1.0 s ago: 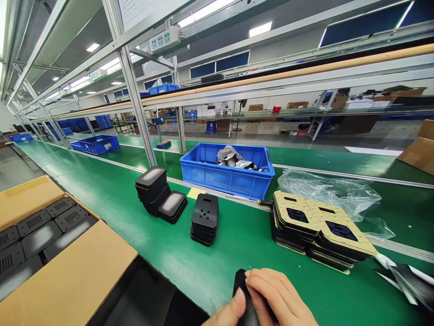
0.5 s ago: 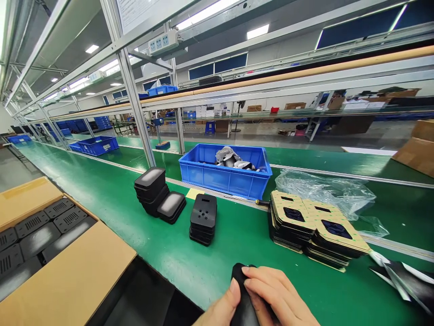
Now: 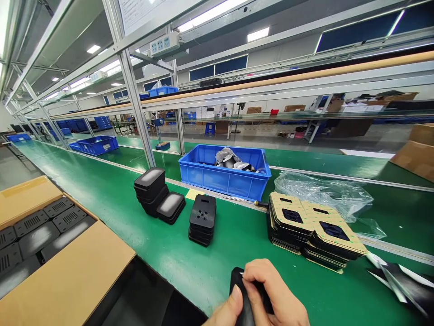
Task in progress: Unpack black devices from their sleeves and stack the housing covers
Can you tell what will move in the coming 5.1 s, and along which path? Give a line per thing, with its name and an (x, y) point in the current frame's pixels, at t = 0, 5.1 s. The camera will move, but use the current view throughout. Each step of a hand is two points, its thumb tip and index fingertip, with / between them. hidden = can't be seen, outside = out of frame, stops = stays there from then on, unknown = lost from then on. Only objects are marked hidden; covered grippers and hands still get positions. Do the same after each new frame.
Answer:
black housing cover: (244, 295) (203, 207)
left hand: (240, 284)/(253, 276) (178, 202)/(174, 196)

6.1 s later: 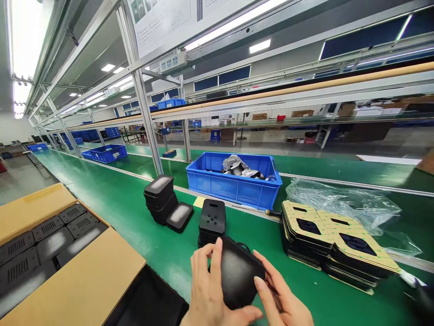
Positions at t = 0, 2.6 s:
black housing cover: (237, 273) (227, 279)
left hand: (251, 297)/(216, 240) (219, 263)/(232, 260)
right hand: (256, 279)/(255, 253) (243, 267)/(243, 246)

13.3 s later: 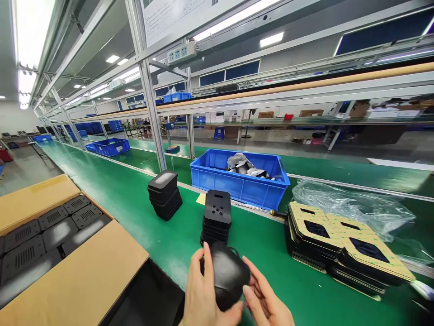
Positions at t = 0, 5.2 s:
black housing cover: (226, 274) (193, 224)
left hand: (235, 296)/(202, 243) (188, 215)/(186, 205)

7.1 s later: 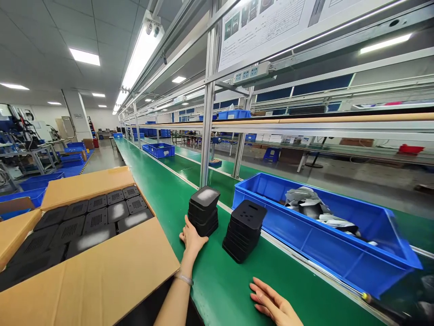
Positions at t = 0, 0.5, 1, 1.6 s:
black housing cover: (248, 215) (248, 215) (248, 213) (219, 202)
stack of black housing covers: (243, 233) (243, 233) (244, 231) (218, 218)
stack of sleeved black covers: (203, 212) (218, 268) (284, 268) (270, 250)
left hand: (205, 238)/(186, 217) (212, 307)/(192, 264) (246, 281)/(241, 250) (217, 245)/(199, 214)

